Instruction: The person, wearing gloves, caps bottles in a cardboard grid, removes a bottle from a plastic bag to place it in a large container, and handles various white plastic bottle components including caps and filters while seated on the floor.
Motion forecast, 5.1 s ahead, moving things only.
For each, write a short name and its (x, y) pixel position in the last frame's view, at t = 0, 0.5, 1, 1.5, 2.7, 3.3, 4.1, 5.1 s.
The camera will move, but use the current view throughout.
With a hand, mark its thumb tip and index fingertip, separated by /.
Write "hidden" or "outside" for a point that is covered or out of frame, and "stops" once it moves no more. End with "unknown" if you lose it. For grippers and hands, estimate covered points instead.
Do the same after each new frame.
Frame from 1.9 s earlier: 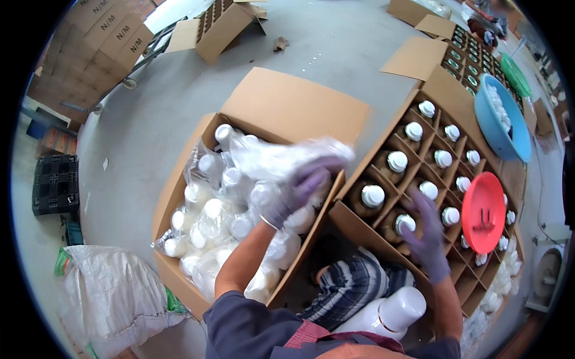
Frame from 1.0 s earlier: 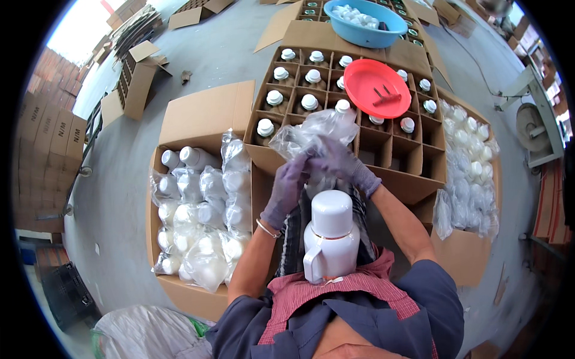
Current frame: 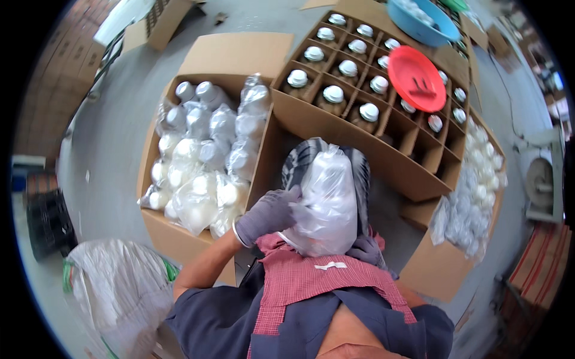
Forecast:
white thermos jug: (325, 205) (214, 108) (237, 93) stops
clear plastic bag: (325, 199) (215, 105) (237, 93) stops
white thermos body with handle: (214, 97) (214, 97) (214, 97) (214, 97) (336, 117) (334, 207) (339, 215) (329, 213)
white thermos cup cap: (205, 91) (205, 91) (205, 91) (205, 91) (428, 88) (431, 69) stops
white thermos base with black center: hidden hidden hidden hidden hidden (343, 177) (350, 182) (410, 138)
left hand: (295, 218)/(296, 204) (236, 131)/(234, 127) (249, 104)/(251, 108) (179, 126)/(177, 126) (310, 160)/(309, 145) (314, 153)/(331, 150) (284, 165)/(306, 154) (354, 185)/(369, 174)
right hand: (353, 255)/(350, 249) (262, 102)/(258, 96) (273, 116)/(268, 109) (263, 121)/(256, 114) (419, 99)/(443, 79) (329, 204)/(339, 188) (392, 185)/(398, 173) (407, 134)/(419, 133)

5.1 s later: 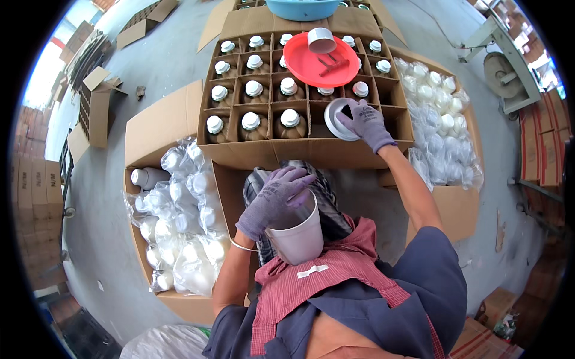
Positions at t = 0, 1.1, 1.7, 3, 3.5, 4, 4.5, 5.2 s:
white thermos body with handle: (295, 232) (296, 231) (283, 237) (281, 199) (307, 227) stops
white thermos base with black center: (343, 118) (351, 119) (351, 119) (351, 119) (331, 117) (319, 138) (298, 151) (318, 201)
silver glass vacuum liner: (290, 125) (267, 180) (294, 217) hidden (305, 213) (305, 213) (305, 213) hidden
left hand: (305, 195)/(314, 177) (262, 177)/(250, 144) (278, 244)/(274, 222) (268, 182)/(263, 171) (306, 165)/(295, 156) (329, 173)/(324, 129) (260, 140)/(304, 130) (307, 233)/(335, 220)
right hand: (339, 116)/(351, 108) (323, 209)/(320, 173) (313, 271)/(280, 204) (317, 233)/(316, 208) (340, 125)/(327, 108) (328, 129)/(306, 127) (313, 155)/(298, 138) (312, 161)/(300, 171)

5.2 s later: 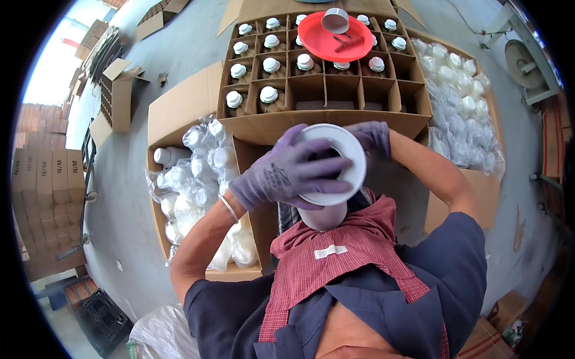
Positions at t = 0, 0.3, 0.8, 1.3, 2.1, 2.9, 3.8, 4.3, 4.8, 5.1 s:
white thermos body with handle: (323, 211) (320, 198) (327, 203) (344, 212) (352, 196) (327, 181) (279, 178) (275, 152) (290, 181) (294, 158)
white thermos base with black center: (327, 164) (316, 165) (335, 179) (384, 200) (394, 187) (396, 164) (294, 147) (276, 114) (315, 156) (322, 132)
red two-pronged wrench: (349, 42) (349, 42) (349, 42) (349, 42) (349, 42) (349, 42) (339, 51) (331, 89) (296, 111) (323, 105)
left hand: (318, 199)/(345, 184) (314, 198)/(327, 170) (298, 169)/(301, 154) (323, 197)/(318, 195) (329, 182)/(336, 173) (296, 154)/(308, 156) (241, 174)/(245, 172) (259, 157)/(255, 147) (278, 173)/(281, 154) (250, 150)/(254, 144)
right hand: (323, 128)/(312, 139) (318, 133)/(312, 132) (334, 175)/(322, 154) (373, 196)/(368, 171) (370, 164)/(358, 151) (357, 194)/(335, 135) (343, 53)/(344, 50) (324, 91)/(322, 81) (349, 145)/(338, 142) (323, 126)/(330, 115)

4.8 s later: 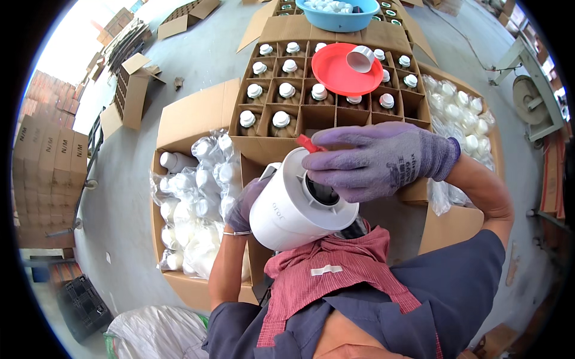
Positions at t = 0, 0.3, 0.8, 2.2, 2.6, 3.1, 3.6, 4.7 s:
white thermos body with handle: (292, 206) (298, 184) (280, 206) (312, 214) (316, 225) stops
white thermos cup cap: (360, 59) (360, 59) (360, 59) (332, 160) (306, 184) (318, 187) (318, 187) (308, 190)
white thermos base with black center: (321, 188) (330, 164) (277, 170) hidden hidden hidden hidden hidden
red two-pronged wrench: (310, 146) (334, 142) (335, 73) (343, 83) stops
left hand: (282, 198)/(287, 179) (258, 172)/(262, 166) (253, 214)/(251, 190) (297, 192)/(305, 177) (272, 232)/(278, 218) (194, 162)/(195, 158) (222, 136)/(223, 127) (290, 167)/(306, 167)
right hand: (353, 182)/(344, 178) (331, 160)/(338, 149) (331, 81)/(337, 70) (321, 146)/(315, 151) (300, 191)/(296, 173) (305, 151)/(298, 145) (319, 124)/(318, 117) (419, 180)/(421, 176)

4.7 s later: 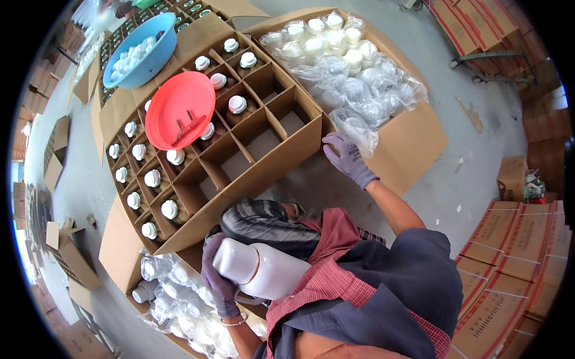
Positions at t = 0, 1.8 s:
white thermos cup cap: (235, 260) (242, 247)
left hand: (206, 257)/(219, 239) (171, 198)/(167, 181)
right hand: (328, 145)/(327, 139) (219, 180)/(210, 139)

